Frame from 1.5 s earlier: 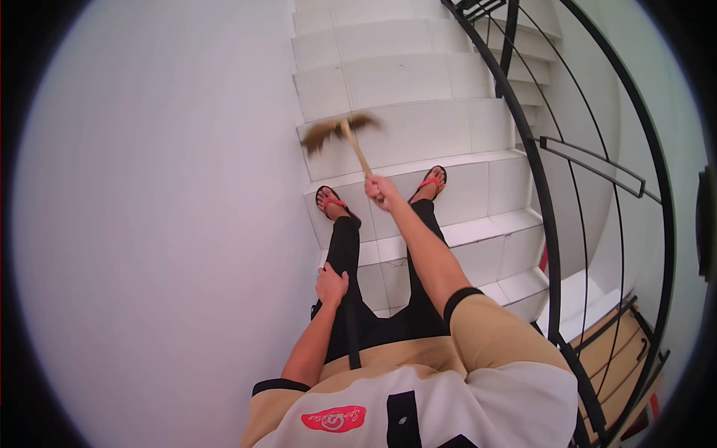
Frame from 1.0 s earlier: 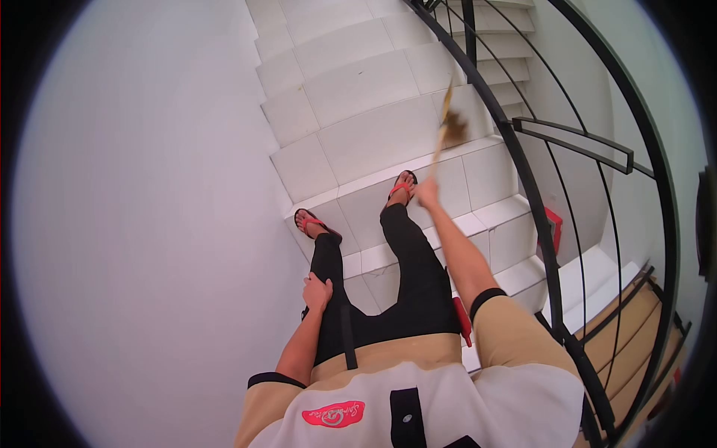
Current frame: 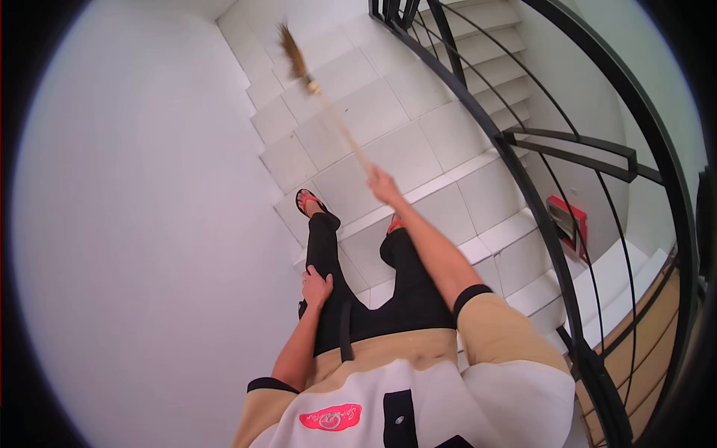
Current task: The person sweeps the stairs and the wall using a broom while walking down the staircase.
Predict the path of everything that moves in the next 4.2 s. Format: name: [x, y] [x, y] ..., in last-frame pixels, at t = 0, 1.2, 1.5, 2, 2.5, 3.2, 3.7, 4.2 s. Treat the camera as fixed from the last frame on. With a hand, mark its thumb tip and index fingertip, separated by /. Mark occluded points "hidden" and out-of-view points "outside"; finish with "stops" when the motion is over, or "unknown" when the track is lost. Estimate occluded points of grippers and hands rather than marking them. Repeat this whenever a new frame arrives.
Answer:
straw broom with wooden handle: [328, 108] [253, 69] [284, 70] [265, 104] [271, 31] [265, 150] [258, 109] [265, 101]
left hand: [330, 276]/[311, 269] [294, 213]/[284, 209] [294, 211]/[283, 207] [295, 214]/[284, 210] [199, 181]/[200, 179] [92, 254]/[90, 255] stops
right hand: [368, 179]/[374, 162] [272, 103]/[274, 105] [300, 121]/[307, 113] [291, 148]/[293, 149] [300, 77]/[299, 80] [319, 146]/[322, 152] [305, 131]/[304, 124] [302, 127]/[298, 119]

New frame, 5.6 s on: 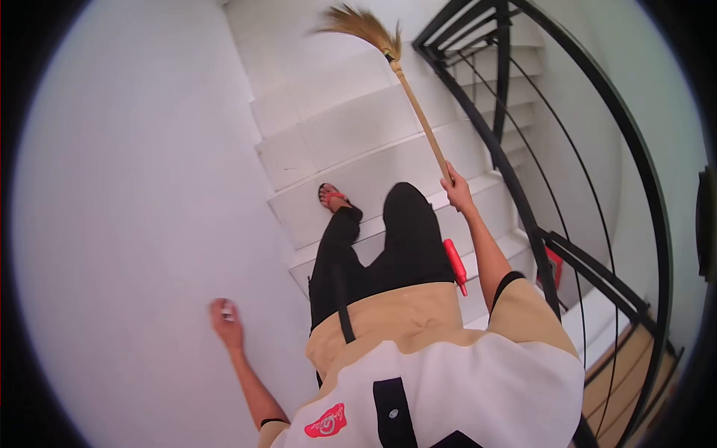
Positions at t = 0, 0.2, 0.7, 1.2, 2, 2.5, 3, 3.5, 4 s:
straw broom with wooden handle: [408, 92] [468, 140] [371, 85] [409, 74] [257, 166] [262, 72] [321, 108] [283, 145] [288, 112]
left hand: [230, 306]/[227, 302] [281, 322]/[281, 324] [277, 248]/[279, 253] [322, 235]/[298, 226] [295, 263]/[276, 257] [291, 258]/[274, 254] [298, 257]/[281, 254] stops
right hand: [446, 194]/[448, 182] [471, 225]/[475, 215] [404, 163]/[405, 161] [440, 127]/[438, 108] [267, 184]/[264, 185] [290, 119]/[293, 117] [328, 177]/[336, 170] [298, 199]/[298, 204] [315, 160]/[314, 160]

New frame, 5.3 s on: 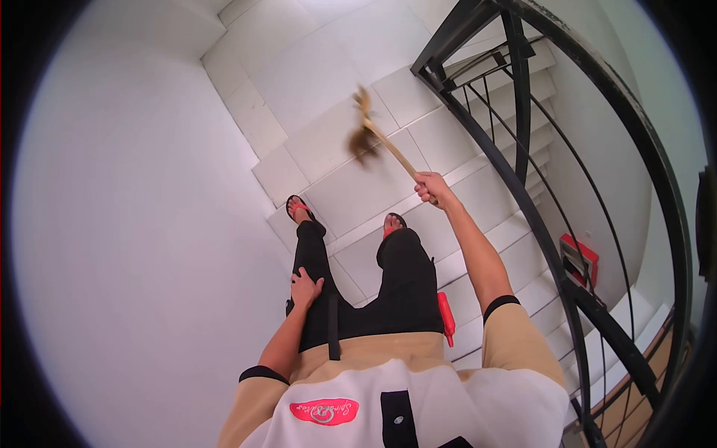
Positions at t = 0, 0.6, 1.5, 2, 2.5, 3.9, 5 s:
straw broom with wooden handle: [383, 139] [363, 134] [252, 136] [241, 180] [206, 150] [284, 149] [280, 47]
left hand: [322, 280]/[300, 270] [287, 264]/[274, 258] [284, 269]/[271, 264] [279, 269]/[268, 265] [278, 266]/[267, 263] [291, 230]/[275, 227] [257, 173]/[249, 173]
right hand: [417, 176]/[414, 181] [358, 173]/[361, 171] [274, 190]/[280, 179] [258, 227]/[259, 230] [229, 176]/[231, 182] [285, 166]/[283, 173] [324, 81]/[329, 84]

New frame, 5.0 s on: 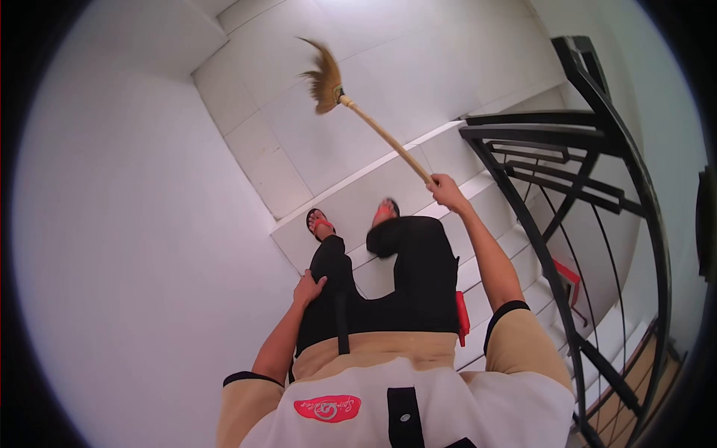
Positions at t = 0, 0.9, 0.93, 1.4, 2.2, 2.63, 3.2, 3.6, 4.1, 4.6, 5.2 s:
straw broom with wooden handle: [364, 116] [311, 182] [298, 187] [253, 188] [266, 199] [256, 195] [245, 169] [245, 219] [301, 114] [353, 111] [287, 112]
left hand: [325, 278]/[309, 273] [308, 286]/[290, 285] [306, 287]/[289, 285] [293, 290]/[279, 290] [297, 289]/[284, 291] [296, 290]/[283, 292] [297, 292]/[284, 293] [297, 289]/[283, 290] [298, 284]/[285, 282] [120, 293]/[113, 289] [106, 311]/[105, 315]
right hand: [428, 188]/[430, 190] [334, 209]/[335, 206] [325, 207]/[326, 205] [302, 232]/[306, 241] [291, 214]/[292, 215] [283, 210]/[285, 210] [267, 180]/[265, 182] [286, 230]/[284, 230] [337, 167]/[338, 158] [386, 131]/[384, 130] [358, 144]/[353, 142]

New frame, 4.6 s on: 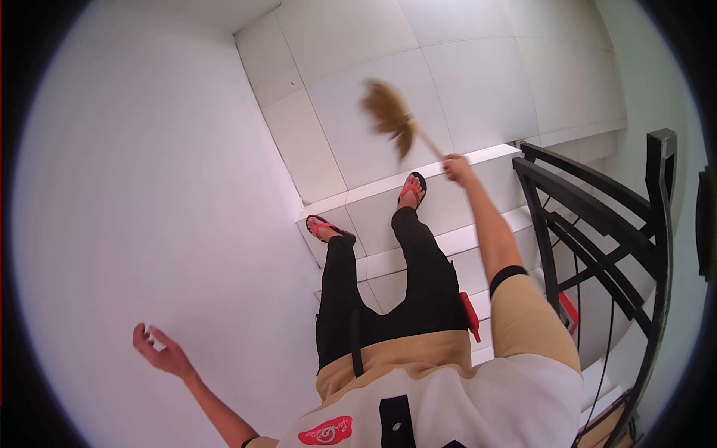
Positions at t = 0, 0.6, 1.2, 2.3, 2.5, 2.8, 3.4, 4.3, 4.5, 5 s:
straw broom with wooden handle: [414, 130] [344, 132] [297, 71] [229, 41] [214, 34] [220, 19] outside outside outside [304, 60]
left hand: [149, 329]/[141, 325] [131, 335]/[130, 339] [123, 336]/[126, 342] [61, 251]/[68, 264] [63, 251]/[69, 264] [64, 254]/[70, 267] [52, 227]/[63, 251] [53, 235]/[61, 248] [49, 225]/[60, 244] [61, 239]/[67, 251]
right hand: [445, 162]/[443, 160] [421, 198]/[414, 188] [340, 74]/[339, 74] [251, 56]/[254, 56] [240, 48]/[242, 49] [233, 39]/[236, 40] outside outside [419, 9]/[424, 12] [344, 79]/[344, 80]

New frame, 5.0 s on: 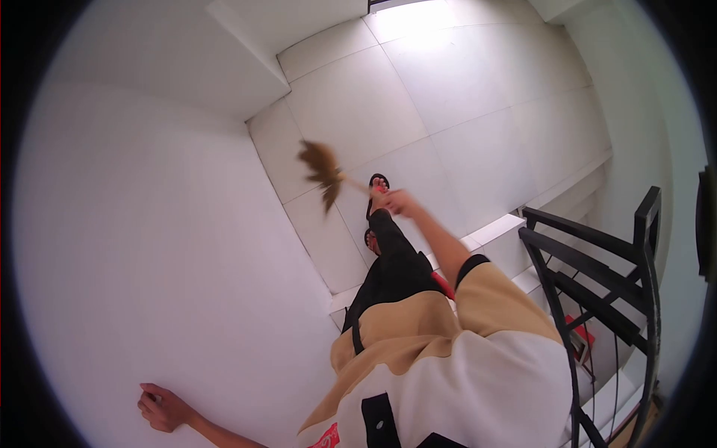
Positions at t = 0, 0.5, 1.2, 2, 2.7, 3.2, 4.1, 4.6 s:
straw broom with wooden handle: [345, 179] [486, 135] [346, 170] [340, 94] [354, 68] [324, 30] [386, 14] outside
left hand: [139, 384]/[148, 393] [140, 385]/[149, 393] [138, 381]/[148, 392] [138, 383]/[150, 393] [117, 365]/[133, 375] [134, 59]/[134, 63] unknown
right hand: [384, 199]/[385, 200] [481, 211]/[482, 205] [384, 221]/[382, 216] [364, 138]/[363, 137] [368, 107]/[368, 105] [334, 51]/[334, 52] [392, 30]/[391, 30] [470, 2]/[470, 2]

